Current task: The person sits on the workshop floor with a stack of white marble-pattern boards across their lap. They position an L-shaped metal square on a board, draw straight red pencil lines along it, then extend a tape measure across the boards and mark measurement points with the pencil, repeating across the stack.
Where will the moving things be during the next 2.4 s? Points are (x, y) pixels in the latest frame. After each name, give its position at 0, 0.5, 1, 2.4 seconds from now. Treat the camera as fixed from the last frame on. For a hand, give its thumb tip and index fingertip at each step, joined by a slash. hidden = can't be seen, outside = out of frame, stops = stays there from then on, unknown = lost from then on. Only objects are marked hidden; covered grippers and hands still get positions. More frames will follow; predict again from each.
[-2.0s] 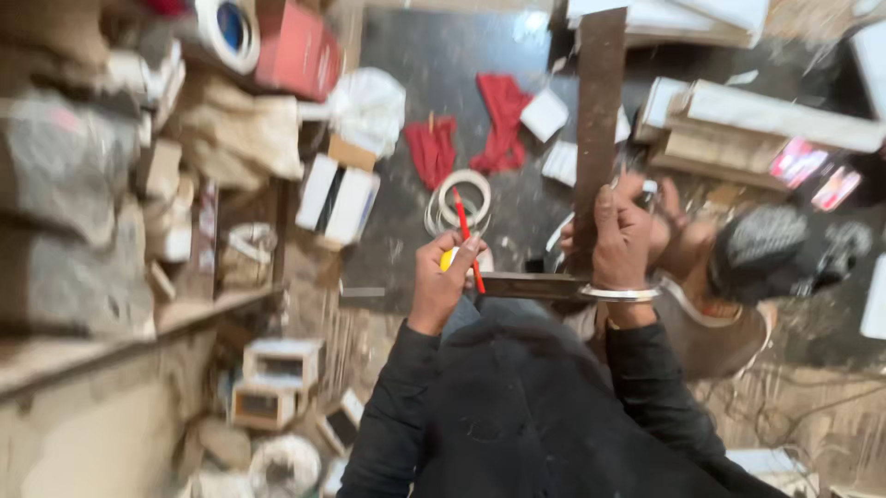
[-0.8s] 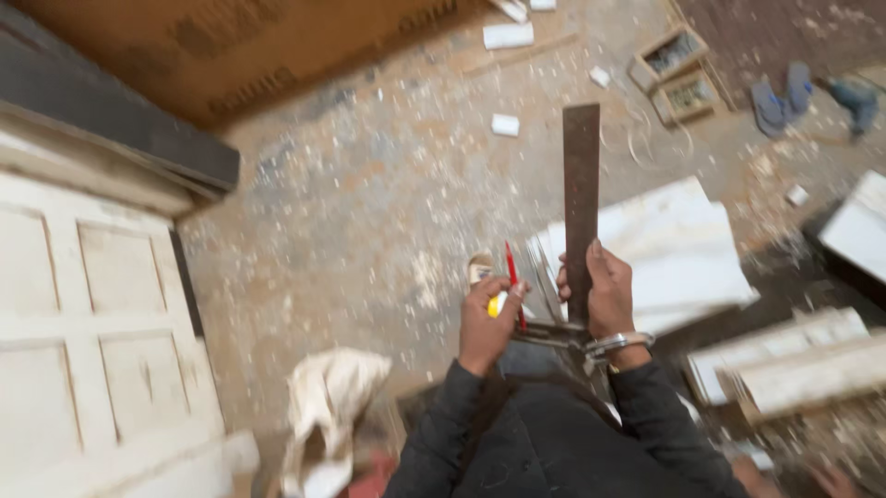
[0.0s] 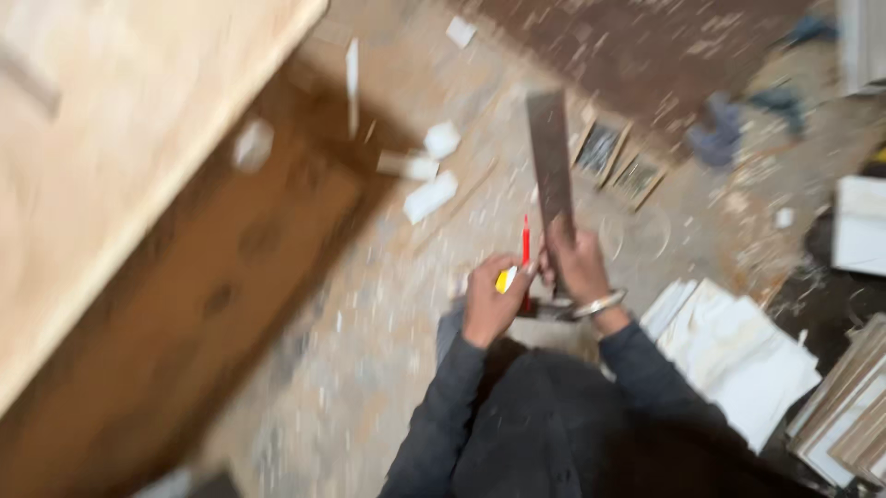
L-shaped metal square: (556, 208) outside outside outside
red pencil: (526, 259) (587, 19) outside outside
yellow tape measure: (505, 281) outside outside outside
left hand: (526, 274)/(521, 273) (573, 37)/(571, 38) outside outside
right hand: (547, 225)/(537, 247) (581, 21)/(582, 34) outside outside

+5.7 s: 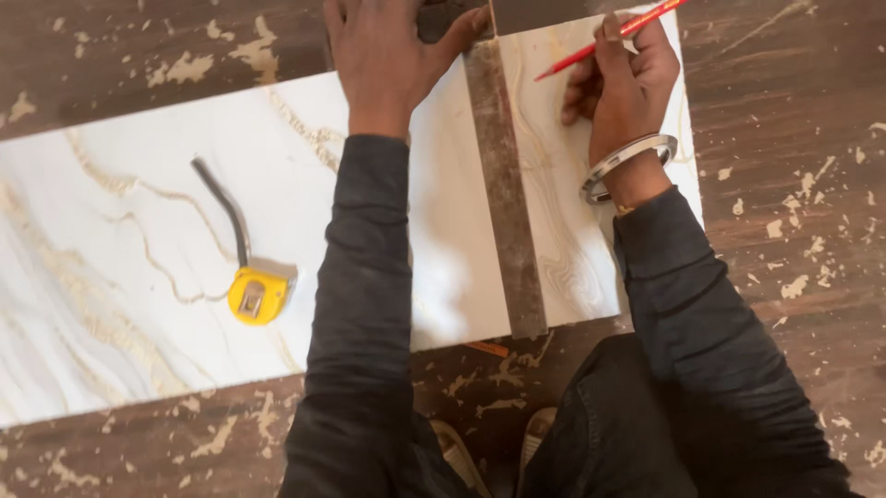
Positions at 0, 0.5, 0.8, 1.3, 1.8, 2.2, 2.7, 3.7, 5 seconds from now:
L-shaped metal square: (503, 159) (513, 164) (523, 160) (528, 164) (528, 165) (526, 164) (527, 166) (523, 166) (520, 169)
red pencil: (609, 37) (616, 41) (618, 39) (595, 35) (590, 43) (589, 27) (595, 42) (603, 19) (622, 4)
right hand: (613, 26)/(600, 43) (607, 12)/(576, 28) (606, 10)/(568, 26) (573, 32)/(565, 37) (568, 43)/(557, 54) (561, 25)/(553, 26) (566, 43)/(556, 51) (563, 17)/(552, 20) outside/(586, 10)

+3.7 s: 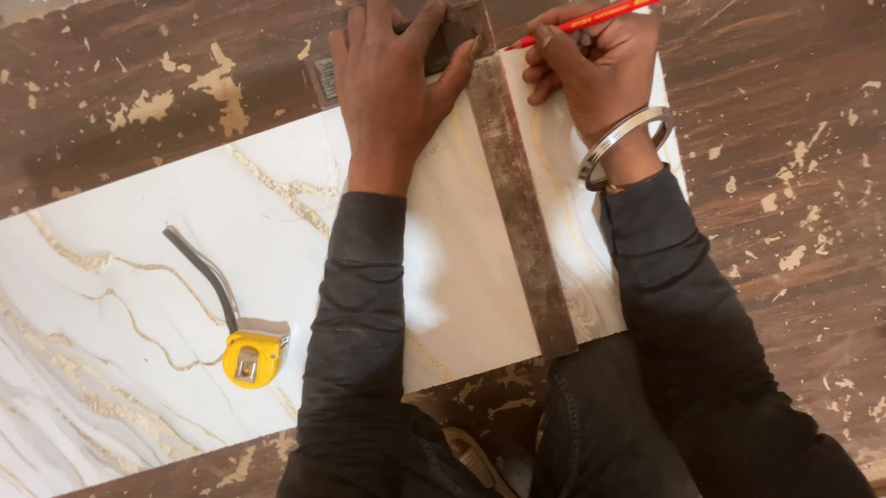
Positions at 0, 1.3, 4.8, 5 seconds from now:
L-shaped metal square: (514, 180) (510, 183) hidden (478, 198)
red pencil: (584, 22) (603, 6) (540, 53) (538, 53)
right hand: (541, 24)/(530, 27) outside/(565, 13) (486, 60)/(485, 53) (489, 60)/(484, 54)

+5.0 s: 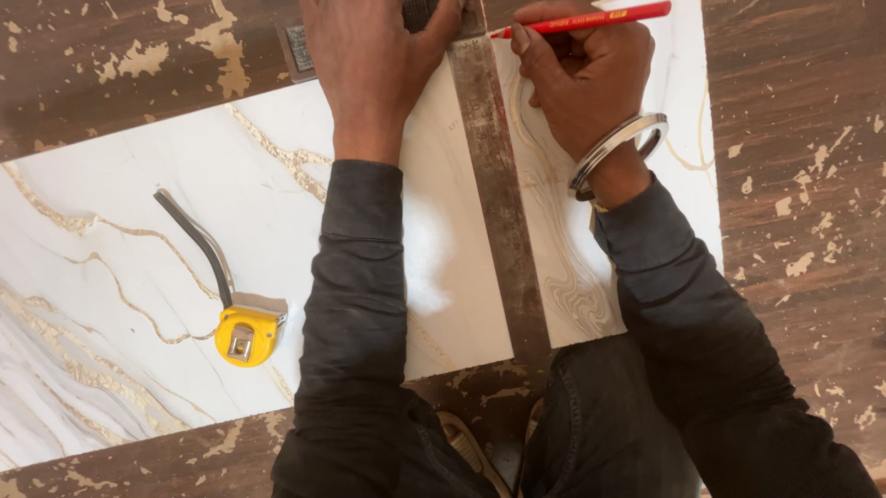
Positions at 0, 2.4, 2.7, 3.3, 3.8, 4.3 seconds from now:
L-shaped metal square: (496, 180) hidden hidden (480, 175) (479, 175) (458, 179)
red pencil: (580, 22) (570, 239) (580, 282) (570, 146) outside (580, 15)
right hand: (524, 27)/(519, 20) (531, 229)/(525, 214) (535, 264)/(533, 258) (515, 153)/(514, 145) outside/(502, 1) (515, 27)/(511, 31)

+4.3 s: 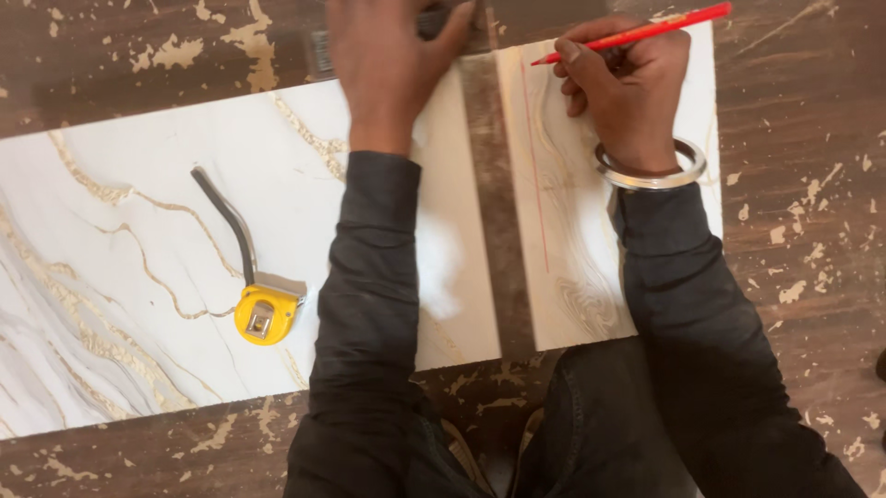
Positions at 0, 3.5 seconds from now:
L-shaped metal square: (494, 183) (460, 189)
red pencil: (631, 35) (522, 33)
left hand: (467, 7)/(436, 4) (428, 2)/(379, 5)
right hand: (569, 41)/(564, 45) (480, 48)/(481, 53)

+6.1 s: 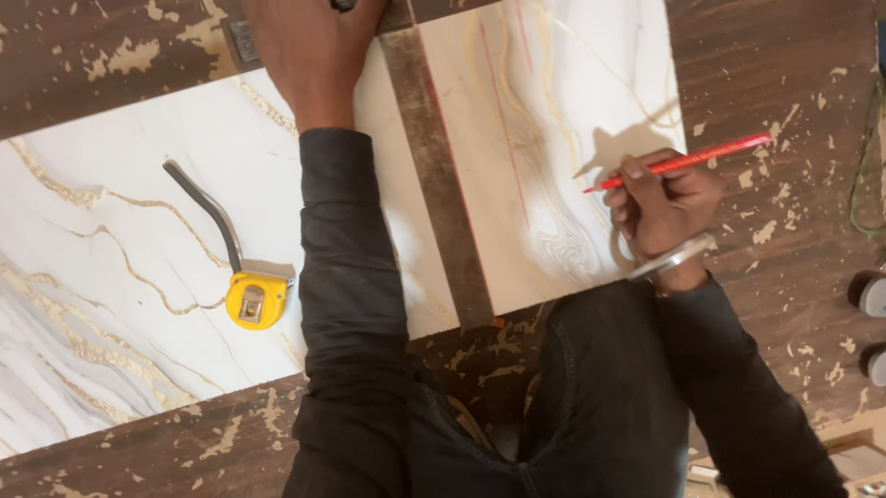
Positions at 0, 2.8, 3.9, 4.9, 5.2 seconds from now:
L-shaped metal square: (431, 158) (642, 118) (652, 109) stops
red pencil: (678, 163) (713, 32) outside outside (761, 13)
left hand: outside/(329, 7) outside outside outside outside
right hand: (634, 156)/(621, 173) (729, 3)/(684, 21) outside/(686, 12) outside/(681, 29) outside

